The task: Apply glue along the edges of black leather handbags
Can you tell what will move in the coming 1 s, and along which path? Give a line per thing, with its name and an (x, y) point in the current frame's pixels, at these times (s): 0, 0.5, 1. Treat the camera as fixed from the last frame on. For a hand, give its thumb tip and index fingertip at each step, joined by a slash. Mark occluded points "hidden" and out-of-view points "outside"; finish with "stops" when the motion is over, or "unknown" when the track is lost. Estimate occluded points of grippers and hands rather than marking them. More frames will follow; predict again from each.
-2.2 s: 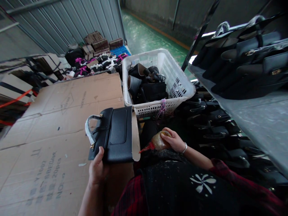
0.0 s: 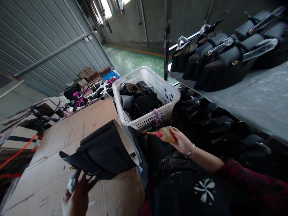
glue bottle with red nozzle: (166, 135) (156, 137) (149, 136)
left hand: (85, 177)/(82, 172) (88, 181)/(85, 177) unknown
right hand: (168, 129)/(166, 129) (157, 132)/(160, 132) (150, 131)/(153, 131)

